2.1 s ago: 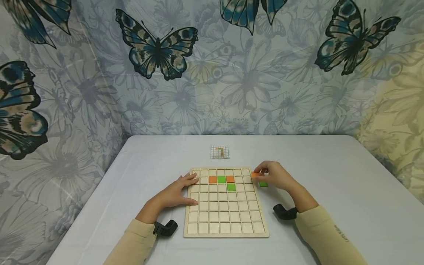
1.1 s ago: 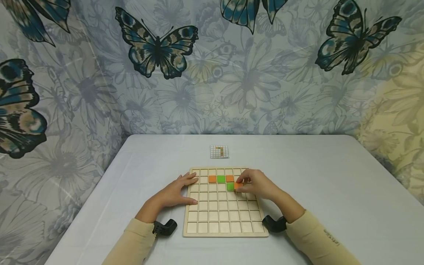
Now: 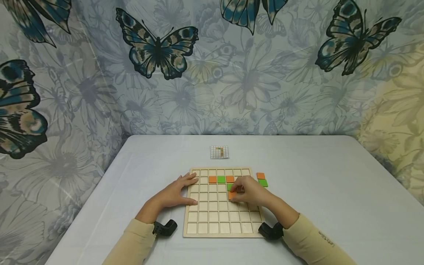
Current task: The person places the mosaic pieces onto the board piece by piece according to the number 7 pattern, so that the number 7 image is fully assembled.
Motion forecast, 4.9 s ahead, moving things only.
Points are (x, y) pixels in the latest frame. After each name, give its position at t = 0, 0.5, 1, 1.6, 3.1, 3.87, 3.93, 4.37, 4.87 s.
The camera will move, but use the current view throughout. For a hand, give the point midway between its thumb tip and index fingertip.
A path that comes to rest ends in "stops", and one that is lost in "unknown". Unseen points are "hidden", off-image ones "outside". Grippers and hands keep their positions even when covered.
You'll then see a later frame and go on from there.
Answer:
green square mosaic tile: (263, 183) (263, 183) (263, 183) (263, 183) (263, 184) (262, 182) (261, 182) (254, 182) (245, 187)
right hand: (236, 198) (238, 195) (253, 185) (266, 181) (272, 185) (271, 183) (270, 183) (262, 184) (253, 188)

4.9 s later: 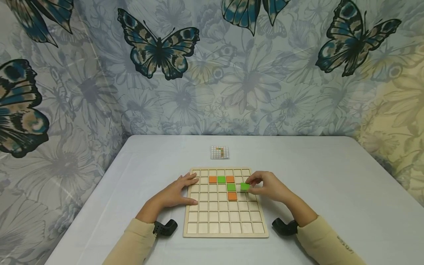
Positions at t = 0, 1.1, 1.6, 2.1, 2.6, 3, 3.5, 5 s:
green square mosaic tile: (245, 187) (234, 204) stops
right hand: (253, 188) (242, 206) (242, 207) (242, 203) (255, 185) (261, 179) (267, 176) (263, 184)

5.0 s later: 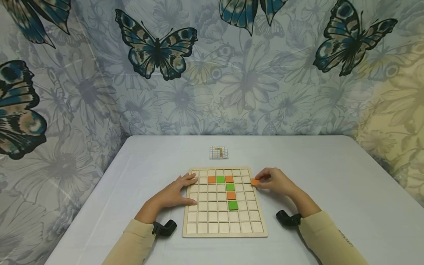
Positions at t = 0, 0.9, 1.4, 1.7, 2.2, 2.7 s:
orange square mosaic tile: (255, 182) (243, 194) (236, 205) (236, 213) (236, 217) hidden
right hand: (262, 183) (248, 195) (243, 208) (244, 214) (243, 219) unknown

